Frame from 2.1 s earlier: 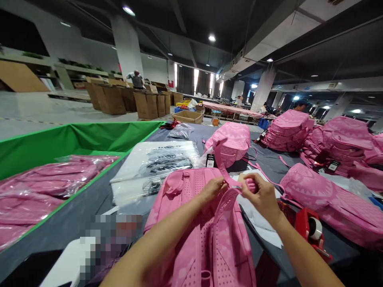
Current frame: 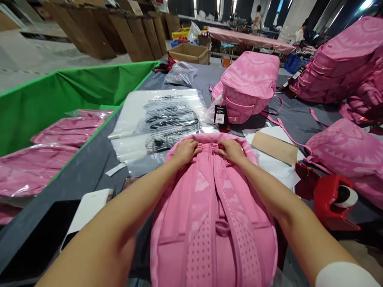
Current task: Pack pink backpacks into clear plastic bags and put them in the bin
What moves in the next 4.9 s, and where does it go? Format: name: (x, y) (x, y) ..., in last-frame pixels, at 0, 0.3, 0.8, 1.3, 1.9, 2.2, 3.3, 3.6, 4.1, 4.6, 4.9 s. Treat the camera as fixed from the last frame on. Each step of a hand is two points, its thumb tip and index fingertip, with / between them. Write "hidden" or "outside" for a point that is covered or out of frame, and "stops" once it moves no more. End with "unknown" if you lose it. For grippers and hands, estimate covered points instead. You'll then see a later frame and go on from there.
pink backpack: (214, 215) (213, 201) (214, 186) (209, 197) (208, 187) (209, 190) (213, 209) (213, 197) (214, 188) (215, 181) (215, 181)
large clear plastic bag: (160, 124) (160, 124) (160, 124) (160, 124) (160, 124) (160, 124) (160, 124) (160, 124) (161, 116) (158, 116) (154, 110)
left hand: (201, 150)/(197, 151) (219, 155)/(213, 139) (215, 157)/(211, 143) (214, 149)/(212, 138) (218, 202)/(216, 203) unknown
right hand: (215, 151)/(218, 148) (216, 144)/(217, 141) (231, 143)/(228, 134) (217, 165)/(215, 154) (215, 174)/(210, 170) (204, 239)/(204, 232) (214, 154)/(214, 141) (219, 157)/(217, 147) (145, 157)/(149, 145) (160, 123)/(159, 126) (149, 44)/(152, 60)

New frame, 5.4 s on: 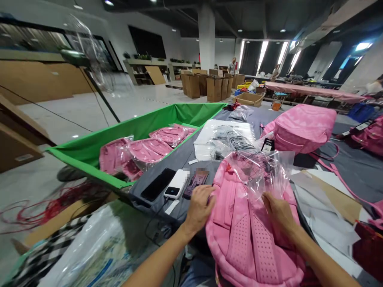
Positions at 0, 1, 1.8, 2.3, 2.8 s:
left hand: (214, 194)/(217, 188) (203, 194)/(204, 185) (194, 194)/(194, 186) (206, 177)/(206, 168) (206, 177)/(206, 168)
right hand: (264, 195)/(264, 201) (258, 200)/(258, 205) stops

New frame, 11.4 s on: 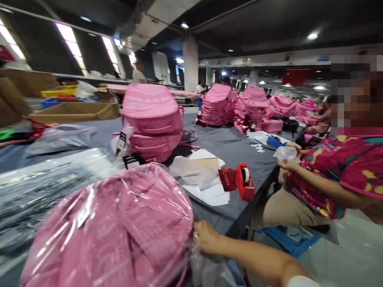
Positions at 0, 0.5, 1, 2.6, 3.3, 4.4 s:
large clear plastic bag: (117, 238) (114, 265) (114, 265) (114, 265) (114, 265) (135, 254)
small translucent white sheet: (189, 169) (189, 169) (206, 276) (211, 269) outside hidden
right hand: (191, 242)/(193, 242) (215, 252)/(227, 256) (202, 238)/(201, 240) (223, 279)/(211, 267) (236, 251)/(228, 252) (221, 221)/(218, 218)

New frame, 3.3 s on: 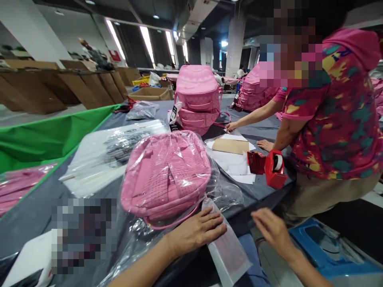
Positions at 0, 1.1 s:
large clear plastic bag: (165, 191) (177, 190)
right hand: (253, 223)/(245, 221) (243, 193)/(241, 190)

